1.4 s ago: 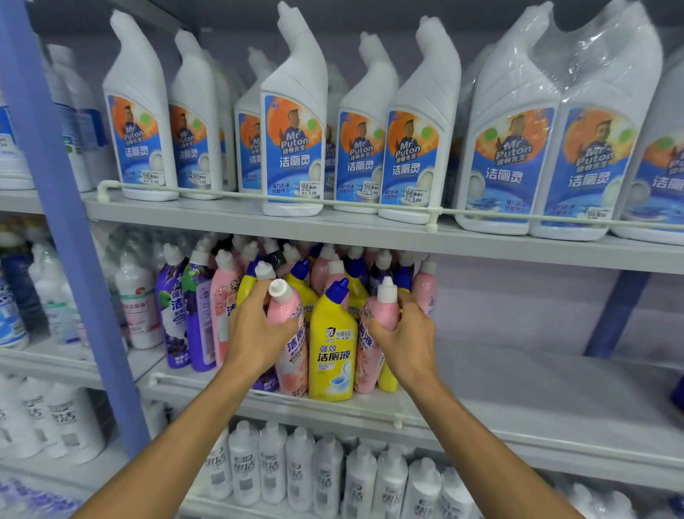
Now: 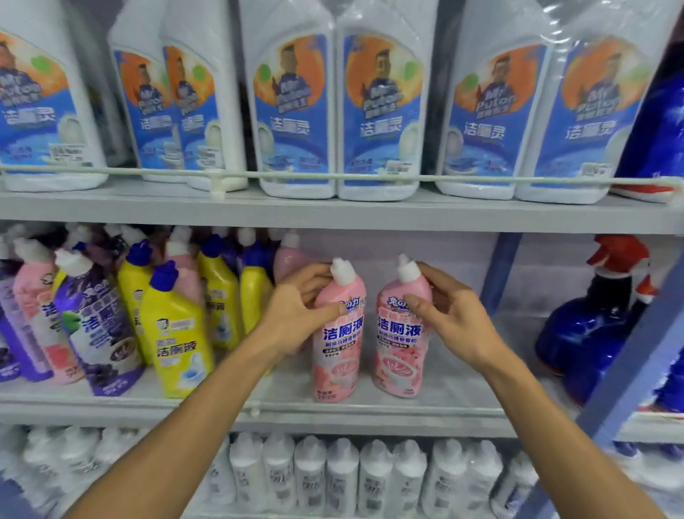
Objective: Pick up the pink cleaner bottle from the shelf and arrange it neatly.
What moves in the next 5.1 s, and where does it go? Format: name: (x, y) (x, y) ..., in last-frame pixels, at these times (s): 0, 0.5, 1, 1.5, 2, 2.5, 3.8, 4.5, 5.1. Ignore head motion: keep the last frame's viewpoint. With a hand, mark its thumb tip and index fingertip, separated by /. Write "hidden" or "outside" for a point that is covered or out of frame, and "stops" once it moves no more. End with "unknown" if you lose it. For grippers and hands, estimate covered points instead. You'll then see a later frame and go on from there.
pink cleaner bottle: (339, 334) (368, 324) (433, 311) (436, 283) (436, 282) (438, 282) (435, 276) stops
pink cleaner bottle: (403, 332) (415, 325) (482, 318) (477, 288) (473, 285) stops
pink cleaner bottle: (187, 278) (187, 278) (187, 278) (187, 278) (187, 278) (187, 278) (189, 277) (219, 302) (237, 325)
pink cleaner bottle: (291, 262) (291, 262) (291, 262) (291, 262) (291, 262) (291, 262) (292, 298) (302, 297) (331, 315)
left hand: (338, 316)/(339, 276) (366, 352)/(363, 322) (429, 350)/(413, 328) (433, 313)/(419, 295) (431, 308)/(419, 291) (428, 310)/(419, 297) (201, 249)/(182, 247) (240, 255)/(225, 254) (243, 267)/(226, 261)
right hand: (407, 302)/(407, 266) (412, 351)/(419, 318) (462, 356)/(485, 330) (462, 315)/(481, 301) (461, 310)/(477, 296) (463, 314)/(477, 301) (280, 258)/(298, 249) (303, 268)/(314, 256) (332, 297)/(335, 265)

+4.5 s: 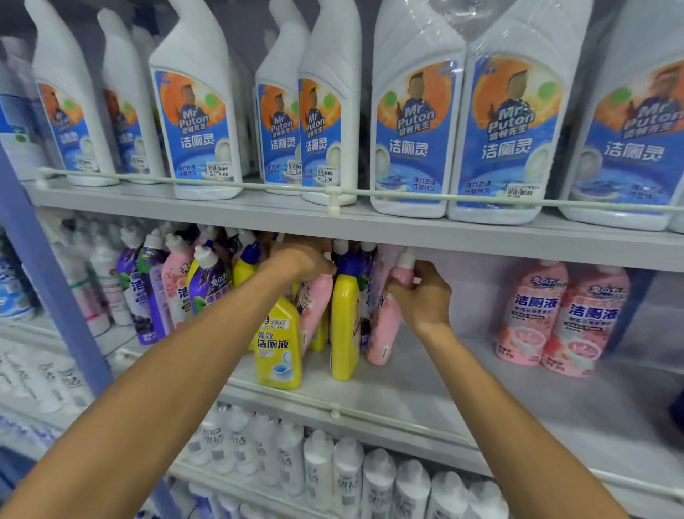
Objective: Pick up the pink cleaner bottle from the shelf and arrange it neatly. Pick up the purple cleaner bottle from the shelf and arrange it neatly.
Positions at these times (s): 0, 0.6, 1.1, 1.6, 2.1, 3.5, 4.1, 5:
pink cleaner bottle: (313, 305) (327, 329) (336, 329) (383, 348) (454, 348) (524, 314) (531, 316) (531, 316)
pink cleaner bottle: (389, 310) (418, 333) (427, 338) (464, 353) (547, 368) (585, 324) stops
left hand: (336, 263)/(322, 261) (339, 275)/(324, 268) (358, 304)/(345, 282) (418, 347)/(394, 305) (469, 375)/(445, 337) (524, 353)/(509, 332) (509, 355)/(477, 315) (199, 313)/(176, 281)
right hand: (393, 281)/(405, 271) (422, 315)/(428, 283) (426, 345)/(432, 312) (471, 360)/(473, 324) (551, 394)/(558, 353) (569, 358)/(597, 345) (557, 362)/(581, 337) (252, 312)/(283, 266)

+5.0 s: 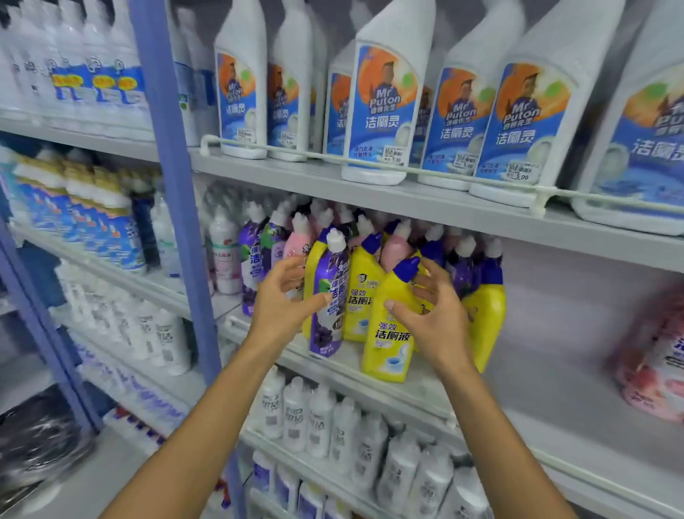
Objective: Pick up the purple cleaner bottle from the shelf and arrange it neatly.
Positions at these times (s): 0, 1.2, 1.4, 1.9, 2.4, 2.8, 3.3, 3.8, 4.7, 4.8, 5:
yellow cleaner bottle: (391, 324) (484, 332) (487, 333) (533, 332) (531, 334) (531, 315) (526, 309) (529, 299) stops
purple cleaner bottle: (329, 297) (373, 311) (370, 310) (380, 311) (383, 311) (383, 311) (384, 310) (383, 312) (379, 303) stops
purple cleaner bottle: (274, 248) (274, 248) (274, 248) (274, 248) (274, 248) (274, 248) (274, 248) (274, 248) (272, 268) (273, 266) (267, 269)
left hand: (334, 296)/(310, 261) (374, 307)/(364, 283) (371, 308)/(364, 284) (384, 305)/(373, 279) (385, 306)/(373, 280) (384, 306)/(373, 282) (385, 308)/(373, 283) (379, 308)/(370, 287) (283, 257)/(270, 246) (283, 263)/(269, 250) (275, 263)/(261, 249)
right hand: (386, 304)/(420, 262) (483, 323)/(513, 306) (489, 326)/(519, 309) (531, 317)/(560, 307) (533, 323)/(562, 318) (526, 304)/(547, 304) (506, 304)/(538, 301) (452, 302)/(485, 286) (360, 295)/(402, 270) (360, 294)/(402, 270) (364, 297)/(411, 271)

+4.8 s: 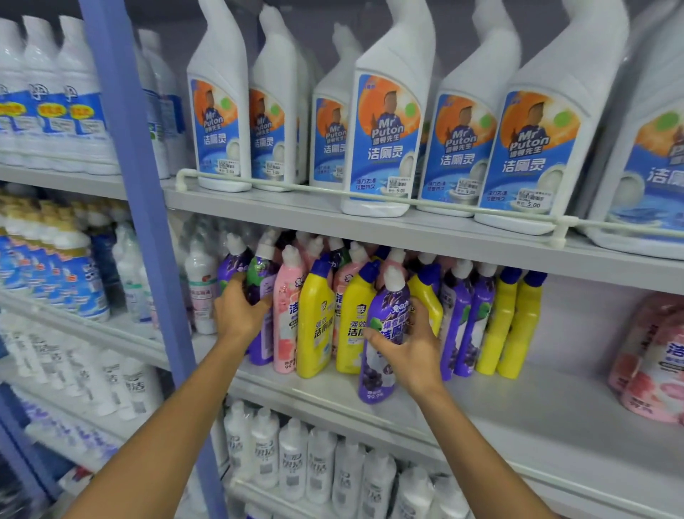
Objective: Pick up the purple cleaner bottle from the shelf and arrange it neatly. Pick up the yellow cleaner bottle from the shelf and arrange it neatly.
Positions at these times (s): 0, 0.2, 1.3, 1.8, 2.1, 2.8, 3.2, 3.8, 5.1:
purple cleaner bottle: (384, 336) (388, 338) (560, 351) (509, 346) (496, 339) (500, 334) stops
purple cleaner bottle: (262, 303) (258, 308) (510, 345) (485, 341) (475, 341) (468, 339) stops
yellow cleaner bottle: (355, 319) (355, 319) (355, 319) (355, 319) (355, 319) (355, 319) (355, 319) (355, 319) (334, 376)
pink cleaner bottle: (287, 310) (287, 310) (287, 310) (287, 310) (287, 310) (287, 310) (287, 310) (280, 314) (264, 332)
pink cleaner bottle: (436, 286) (436, 286) (436, 286) (436, 286) (436, 286) (436, 286) (384, 286) (387, 297) (380, 302)
left hand: (272, 298)/(256, 285) (266, 300)/(248, 286) (514, 351)/(489, 323) (487, 361)/(464, 341) (480, 362)/(453, 341) (379, 321)/(360, 305) (288, 274)/(270, 254) (283, 285)/(276, 264) (269, 315)/(252, 283)
right hand: (364, 329)/(404, 298) (370, 332)/(413, 298) (538, 342)/(581, 319) (506, 356)/(523, 325) (498, 348)/(511, 317) (486, 328)/(517, 305) (373, 262)/(389, 255) (387, 261)/(395, 263) (325, 397)/(328, 372)

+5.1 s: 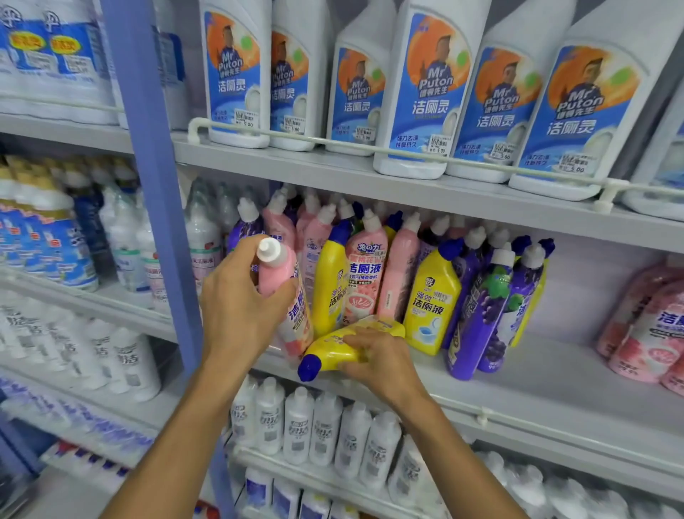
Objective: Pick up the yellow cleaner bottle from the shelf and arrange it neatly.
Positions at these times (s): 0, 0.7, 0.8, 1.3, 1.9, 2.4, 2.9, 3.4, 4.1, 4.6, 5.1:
yellow cleaner bottle: (351, 345) (338, 337) (340, 331) (378, 299) (357, 295) stops
pink cleaner bottle: (284, 300) (284, 280) (284, 279) (291, 281) (283, 284) (281, 285) (270, 277) (438, 322) (585, 349) (574, 346) (597, 346)
pink cleaner bottle: (398, 273) (398, 273) (398, 273) (398, 273) (398, 273) (393, 274) (412, 291) (544, 345) outside outside outside
left hand: (295, 281)/(278, 247) (298, 253)/(283, 222) (298, 252)/(283, 219) (306, 252)/(293, 227) (299, 270)/(281, 235) (294, 275)/(278, 232) (284, 269)/(268, 226) (465, 318)/(466, 266) (637, 344)/(626, 301) (615, 362)/(611, 328) (656, 371)/(629, 329)
right hand: (343, 365)/(344, 340) (318, 358)/(324, 329) (322, 347)/(328, 321) (382, 278)/(388, 278) (381, 266)/(394, 257) (393, 240)/(411, 227) (412, 278)/(431, 266) (551, 319)/(566, 292) outside (677, 370)/(683, 343) outside

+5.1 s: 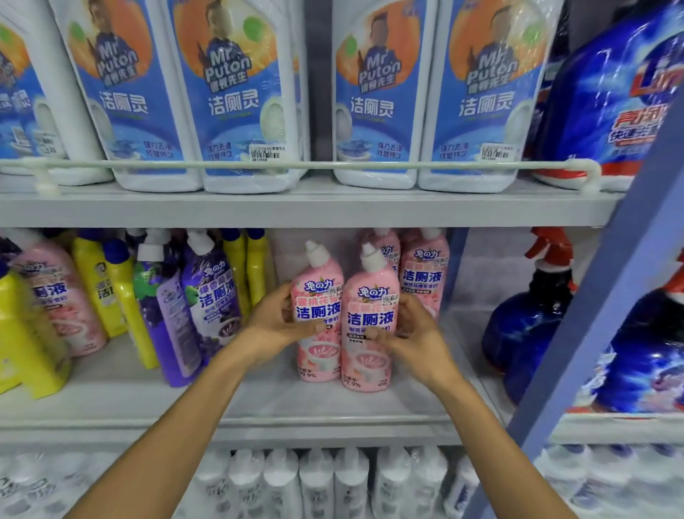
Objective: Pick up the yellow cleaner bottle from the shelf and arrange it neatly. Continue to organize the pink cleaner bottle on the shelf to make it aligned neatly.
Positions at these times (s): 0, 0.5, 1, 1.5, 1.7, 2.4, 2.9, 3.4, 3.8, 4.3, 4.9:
pink cleaner bottle: (317, 314) (375, 297) (371, 292) (379, 291) (378, 290) (380, 302) (380, 302) hidden hidden hidden hidden
pink cleaner bottle: (369, 320) (419, 306) (429, 295) (429, 293) (428, 292) (427, 291) hidden hidden hidden hidden hidden
pink cleaner bottle: (59, 296) (59, 296) (59, 296) (59, 296) (59, 296) (59, 296) (59, 296) (61, 280) (76, 290) (71, 312) (59, 321)
left hand: (328, 330)/(317, 293) (373, 334)/(365, 320) (373, 328)/(357, 307) (380, 327)/(364, 307) (378, 328)/(362, 311) (261, 328)/(228, 292) outside outside outside outside outside
right hand: (373, 334)/(387, 306) (409, 335)/(437, 308) (415, 320)/(447, 300) (418, 320)/(446, 303) (417, 319)/(443, 303) (270, 324)/(306, 281) (3, 338)/(58, 278) (28, 242)/(46, 239) (20, 243)/(58, 240) (26, 253)/(71, 245) (3, 301)/(54, 267)

